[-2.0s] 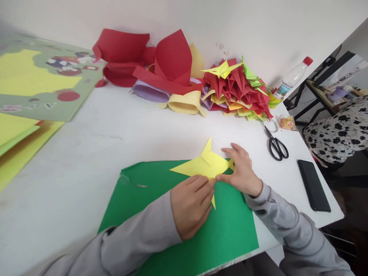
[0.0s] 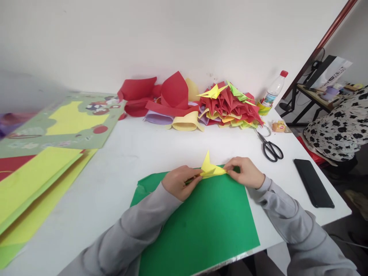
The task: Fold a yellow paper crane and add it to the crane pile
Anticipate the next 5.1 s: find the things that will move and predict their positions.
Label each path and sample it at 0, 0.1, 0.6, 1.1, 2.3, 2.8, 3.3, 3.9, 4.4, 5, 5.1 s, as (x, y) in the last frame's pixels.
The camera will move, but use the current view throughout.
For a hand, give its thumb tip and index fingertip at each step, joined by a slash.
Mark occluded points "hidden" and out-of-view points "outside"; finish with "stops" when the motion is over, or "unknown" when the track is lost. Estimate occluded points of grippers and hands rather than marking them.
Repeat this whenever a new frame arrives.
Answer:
left hand: (199, 176)/(204, 174) (200, 180)/(206, 176) (199, 178)/(204, 181) (199, 172)/(201, 178) (198, 171)/(197, 177) (198, 172)/(198, 178) (199, 171)/(198, 178) (199, 172)/(198, 177) (199, 172)/(202, 173) (203, 177)/(210, 175) (204, 179)/(211, 175)
right hand: (230, 172)/(223, 171) (231, 176)/(222, 174) (224, 180)/(222, 173) (220, 169)/(220, 170) (225, 173)/(227, 174) (227, 177)/(229, 177) (231, 176)/(228, 172) (234, 174)/(231, 175) (230, 177)/(213, 175) (235, 169)/(222, 173) (236, 169)/(223, 173)

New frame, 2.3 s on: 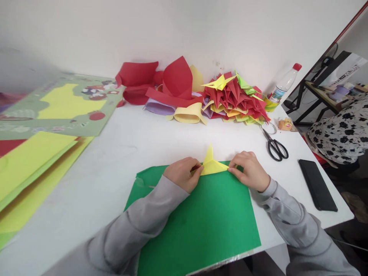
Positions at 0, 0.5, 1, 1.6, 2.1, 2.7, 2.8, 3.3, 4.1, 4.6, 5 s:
left hand: (200, 167)/(198, 172) (201, 167)/(199, 173) (201, 167)/(200, 173) (201, 167)/(200, 173) (201, 168)/(204, 168) (206, 173)/(212, 171) (206, 175)/(214, 171) (220, 194)/(212, 175) (218, 205)/(202, 178) (213, 207)/(206, 177) (217, 206)/(209, 176)
right hand: (228, 170)/(230, 171) (229, 174)/(231, 175) (234, 173)/(230, 169) (237, 171)/(233, 173) (233, 174)/(216, 171) (238, 166)/(225, 170) (239, 167)/(226, 170) (216, 180)/(216, 174) (216, 181)/(210, 174) (216, 181)/(211, 174) (218, 180)/(216, 173)

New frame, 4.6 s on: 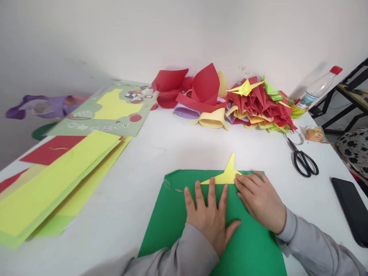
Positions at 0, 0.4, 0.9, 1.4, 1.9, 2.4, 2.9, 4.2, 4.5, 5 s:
yellow paper crane: (228, 176) (233, 175) (233, 175) (233, 174) (235, 172) (235, 169) (236, 171) (244, 178) (244, 181) (239, 175)
left hand: (232, 218)/(226, 185) (237, 217)/(230, 185) (237, 218)/(231, 186) (238, 212)/(228, 180) (238, 202)/(233, 178) (234, 191)/(235, 173) (233, 174)/(234, 158) (252, 185)/(244, 187) (252, 187)/(252, 187) (246, 177)/(243, 178)
right hand: (238, 191)/(232, 183) (240, 190)/(237, 182) (241, 191)/(237, 182) (240, 189)/(237, 183) (238, 189)/(236, 183) (238, 183)/(237, 183) (237, 177)/(240, 169) (245, 183)/(246, 182) (246, 187)/(246, 183) (244, 181)/(244, 176)

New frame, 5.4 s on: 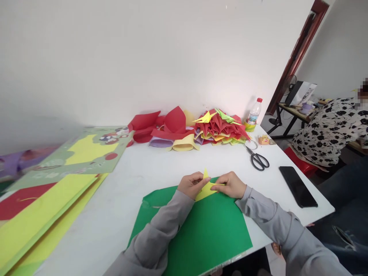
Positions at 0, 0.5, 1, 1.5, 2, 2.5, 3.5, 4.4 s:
yellow paper crane: (206, 190) (204, 195) (208, 195) (210, 194) (216, 197) (216, 202) (212, 199) (212, 199)
left hand: (212, 178)/(207, 185) (208, 175)/(205, 180) (216, 189)/(210, 188) (214, 191)/(207, 193) (217, 196)/(205, 199) (215, 199)/(204, 200) (214, 194)/(206, 195) (213, 191)/(206, 199)
right hand: (209, 189)/(216, 193) (208, 193)/(214, 197) (206, 192)/(219, 193) (208, 188)/(221, 190) (211, 186)/(218, 190) (212, 179)/(214, 186) (209, 197)/(221, 193) (212, 192)/(219, 196)

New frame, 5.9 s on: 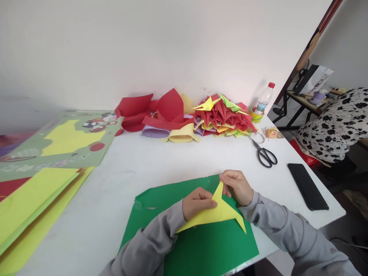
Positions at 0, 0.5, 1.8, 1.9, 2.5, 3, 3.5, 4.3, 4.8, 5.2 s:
yellow paper crane: (220, 210) (216, 205) (217, 196) (217, 189) (214, 186) (214, 186) (214, 185) (212, 180) (207, 175) (202, 172)
left hand: (219, 205)/(206, 215) (216, 199)/(206, 211) (216, 204)/(202, 210) (209, 194)/(196, 201) (211, 185)/(209, 188) (205, 176)/(206, 178) (191, 166)/(194, 170) (212, 181)/(210, 184) (210, 180)/(205, 182) (207, 177)/(202, 181)
right hand: (219, 175)/(223, 186) (215, 192)/(223, 199) (221, 201)/(226, 193) (222, 192)/(229, 186) (216, 188)/(227, 196) (218, 184)/(219, 195) (218, 182)/(222, 193) (214, 182)/(222, 191) (209, 190)/(218, 194) (210, 188)/(217, 196)

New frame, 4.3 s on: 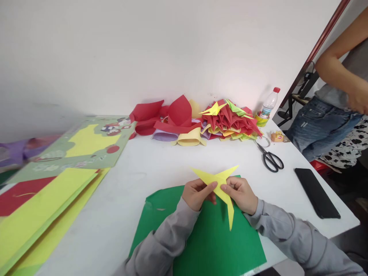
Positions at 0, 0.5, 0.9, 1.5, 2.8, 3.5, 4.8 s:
yellow paper crane: (219, 182) (214, 177) (209, 174) (201, 171) (205, 179) (210, 179) (211, 175)
left hand: (218, 184)/(217, 187) (217, 182)/(212, 185) (214, 179)/(209, 183) (206, 173)/(201, 178) (218, 181)/(214, 195) (224, 189)/(219, 190) (180, 160)/(188, 164)
right hand: (221, 185)/(228, 194) (217, 192)/(224, 197) (217, 191)/(224, 200) (217, 190)/(223, 197) (214, 194)/(216, 203) (220, 189)/(221, 198) (219, 186)/(220, 196)

